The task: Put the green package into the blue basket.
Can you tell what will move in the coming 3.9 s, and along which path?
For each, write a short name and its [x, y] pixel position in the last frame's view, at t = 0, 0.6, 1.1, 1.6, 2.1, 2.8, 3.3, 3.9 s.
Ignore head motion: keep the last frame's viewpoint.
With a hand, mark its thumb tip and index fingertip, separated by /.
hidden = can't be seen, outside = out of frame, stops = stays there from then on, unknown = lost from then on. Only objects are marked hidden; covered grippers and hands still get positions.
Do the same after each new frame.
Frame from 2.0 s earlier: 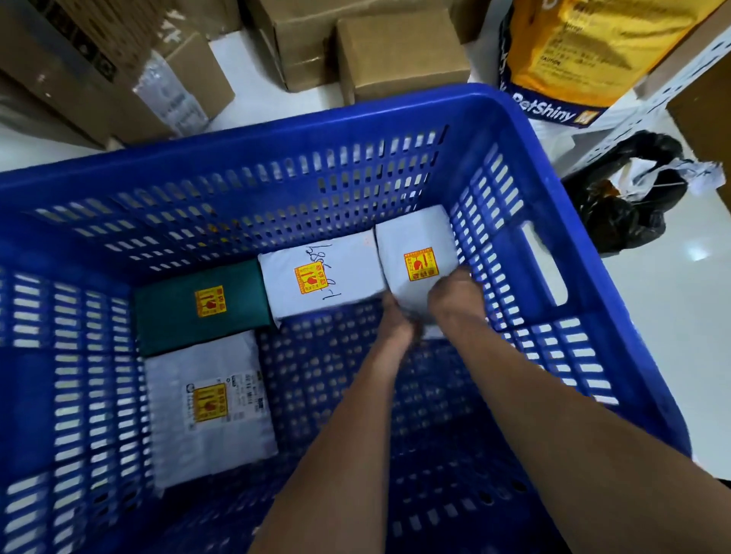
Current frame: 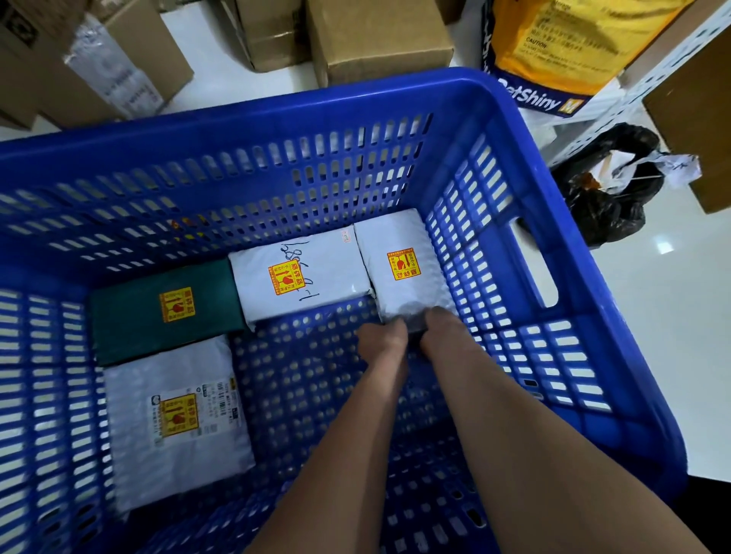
left hand: [399, 325]/[391, 334] [395, 320]/[395, 325] [268, 230]/[290, 252] unknown

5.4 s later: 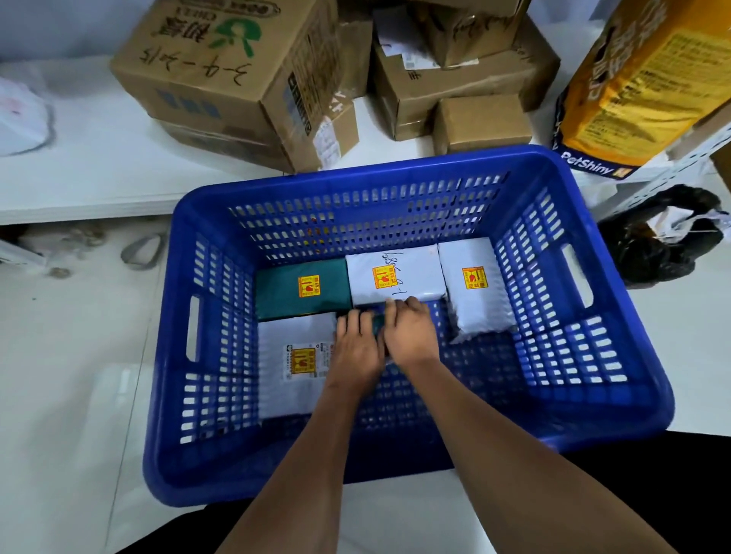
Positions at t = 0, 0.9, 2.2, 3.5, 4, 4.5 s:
small flat green package: [379, 328] [382, 331] [383, 334] [385, 332] [388, 341] [387, 350]
left hand: [376, 331]/[373, 325] [349, 314]/[363, 313] [395, 365]/[381, 304] [383, 352]/[375, 319] [385, 301]/[379, 306] [345, 318]/[354, 338]
right hand: [401, 297]/[394, 312] [412, 315]/[396, 314] [380, 314]/[396, 309] [389, 352]/[389, 314] [395, 358]/[400, 334] [381, 314]/[400, 306]

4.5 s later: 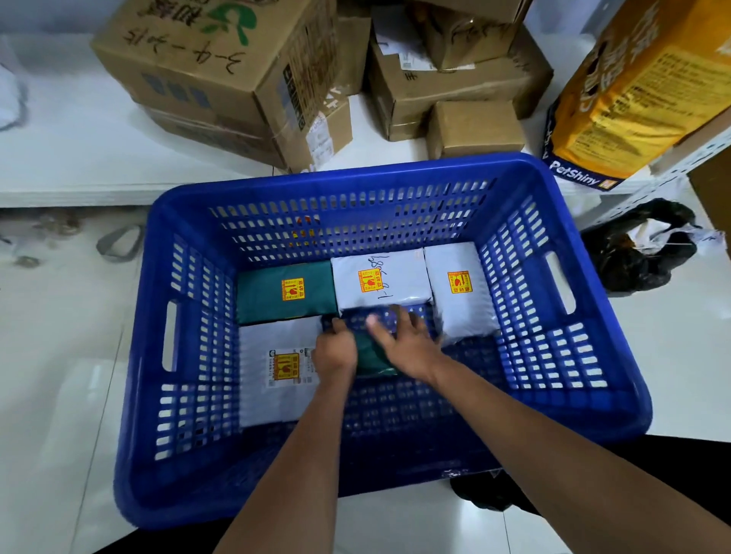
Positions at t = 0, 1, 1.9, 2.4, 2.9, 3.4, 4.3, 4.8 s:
small flat green package: [375, 353] [371, 352] [373, 337] [371, 341] [385, 341] [378, 347] [368, 356] [339, 328]
left hand: [333, 319]/[341, 339] [344, 328]/[363, 334] [368, 361]/[350, 326] [356, 318]/[341, 320] [367, 310]/[359, 330] [356, 323]/[354, 333] [357, 342]/[367, 348] [326, 336]/[358, 342]
right hand: [370, 316]/[389, 308] [407, 327]/[382, 339] [380, 358]/[385, 326] [387, 310]/[385, 329] [425, 303]/[419, 306] [371, 305]/[372, 318] [397, 313]/[379, 333] [384, 335]/[398, 321]

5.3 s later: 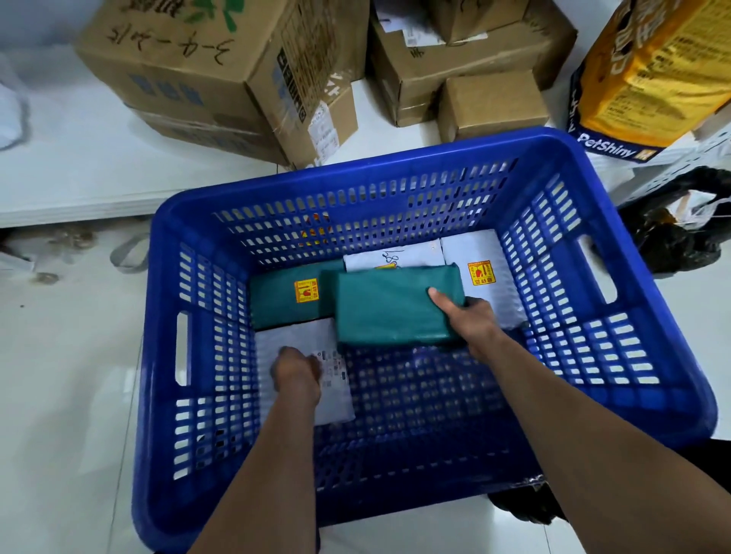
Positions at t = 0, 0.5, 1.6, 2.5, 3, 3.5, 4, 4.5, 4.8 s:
small flat green package: [397, 306] [402, 335] [412, 327] [414, 314] stops
left hand: [300, 349]/[315, 351] [370, 332]/[350, 322] [388, 324]/[373, 335] [366, 262]/[370, 275] outside unknown
right hand: [425, 291]/[436, 303] [428, 314]/[440, 326] [450, 309]/[469, 283] [449, 272]/[464, 263] outside unknown

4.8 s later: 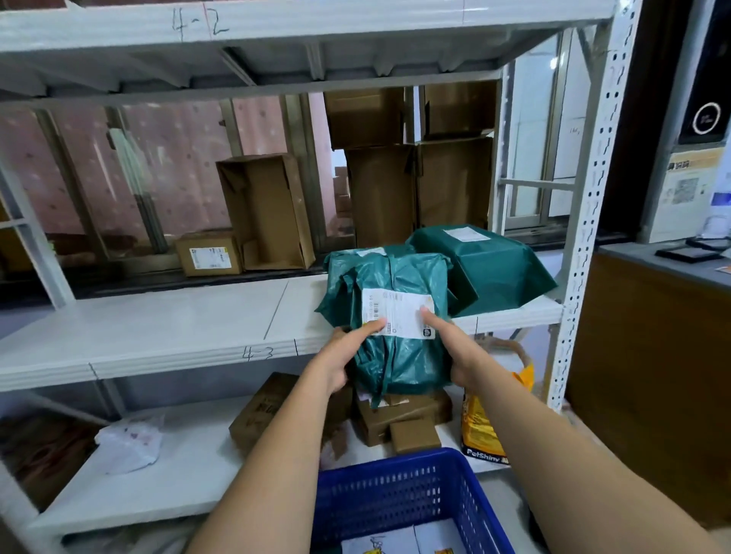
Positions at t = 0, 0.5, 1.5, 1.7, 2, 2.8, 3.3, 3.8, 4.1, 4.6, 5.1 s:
bulky crumpled green package: [397, 323] [377, 475] outside outside outside outside outside outside outside outside outside
left hand: [392, 321]/[373, 325] [367, 511]/[356, 479] outside outside outside outside outside outside outside outside outside
right hand: [414, 308]/[409, 325] [390, 458]/[383, 451] outside outside outside outside outside outside outside outside outside

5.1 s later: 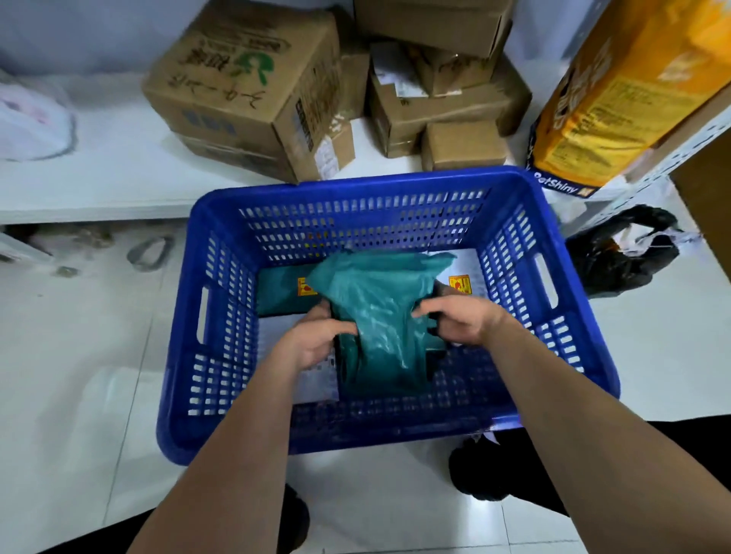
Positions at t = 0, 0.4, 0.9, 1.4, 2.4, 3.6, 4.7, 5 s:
bulky crumpled green package: [383, 320] [383, 322] [377, 305] [399, 301] [402, 303] [312, 281] [309, 296] [303, 298]
left hand: [360, 334]/[360, 306] [311, 327]/[301, 317] [369, 283]/[357, 269] [388, 283]/[379, 272] [374, 268]/[396, 296] unknown
right hand: [410, 318]/[400, 297] [400, 366]/[402, 338] [401, 333]/[394, 302] [466, 269]/[464, 236] [417, 266]/[403, 283] [369, 234]/[350, 247] [321, 271]/[336, 276] [326, 280]/[343, 263]

